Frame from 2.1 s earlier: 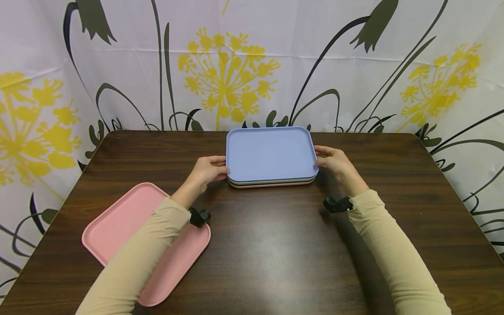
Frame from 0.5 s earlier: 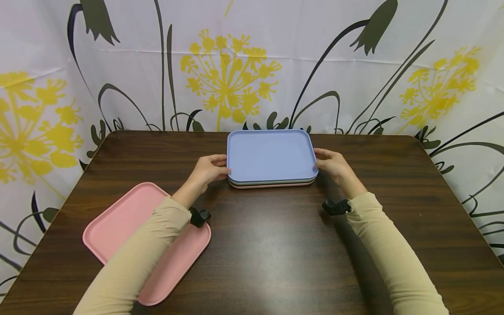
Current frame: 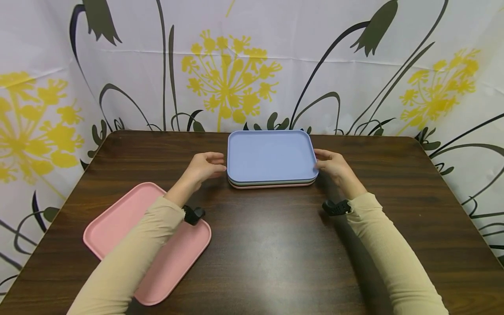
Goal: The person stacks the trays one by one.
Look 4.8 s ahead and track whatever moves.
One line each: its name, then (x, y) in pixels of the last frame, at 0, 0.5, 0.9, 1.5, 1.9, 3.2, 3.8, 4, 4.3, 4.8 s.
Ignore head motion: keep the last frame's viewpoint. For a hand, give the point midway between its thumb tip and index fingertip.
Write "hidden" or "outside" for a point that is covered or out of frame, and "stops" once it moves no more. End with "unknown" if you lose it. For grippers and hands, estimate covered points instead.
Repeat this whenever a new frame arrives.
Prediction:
pink plastic tray: (148, 241) (148, 241) (148, 241) (148, 241) (148, 241) (148, 240) (148, 238) (149, 237) (152, 233) (164, 221)
left hand: (215, 161) (201, 159) (182, 158) (157, 163) (145, 169) (126, 189) (126, 189) (127, 187) (128, 185) (131, 182)

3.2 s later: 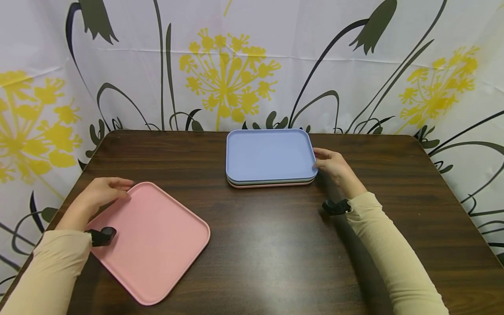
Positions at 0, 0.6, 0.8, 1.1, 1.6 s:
pink plastic tray: (146, 240) (147, 238) (148, 237) (151, 233) (162, 221)

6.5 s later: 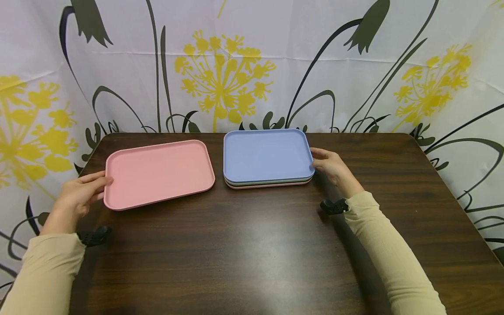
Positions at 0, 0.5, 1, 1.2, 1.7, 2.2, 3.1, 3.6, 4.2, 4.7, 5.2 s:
pink plastic tray: hidden hidden hidden (163, 159) (170, 157) (180, 156) (200, 156) (212, 158) (223, 160) (228, 162) (234, 161)
right hand: (299, 157) (299, 157) (299, 158) (299, 157) (299, 156) (305, 152) (305, 146) (298, 146) (289, 150) (282, 154) (277, 155)

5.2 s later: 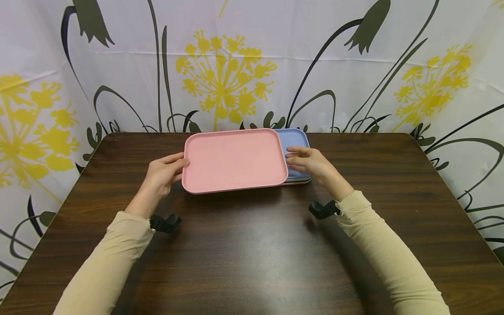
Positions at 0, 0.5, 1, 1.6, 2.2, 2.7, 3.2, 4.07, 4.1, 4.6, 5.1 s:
pink plastic tray: (235, 161) (236, 162) (238, 161) (239, 161) (242, 160) (244, 159) (247, 158) (254, 155) (253, 155) (257, 152) (261, 151)
left hand: (180, 158) (182, 157) (184, 156) (185, 157) (188, 157) (188, 156) (192, 156) (197, 157) (198, 157) (202, 155) (206, 154)
right hand: (278, 155) (277, 155) (276, 156) (277, 157) (278, 156) (280, 155) (283, 155) (290, 153) (290, 153) (294, 152) (297, 151)

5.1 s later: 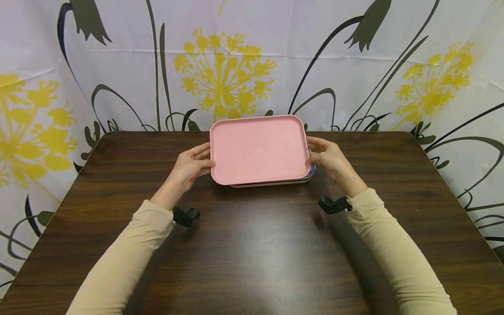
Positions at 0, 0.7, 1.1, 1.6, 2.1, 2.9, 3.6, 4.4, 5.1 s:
left hand: (205, 153) (208, 152) (210, 151) (212, 151) (213, 152) stops

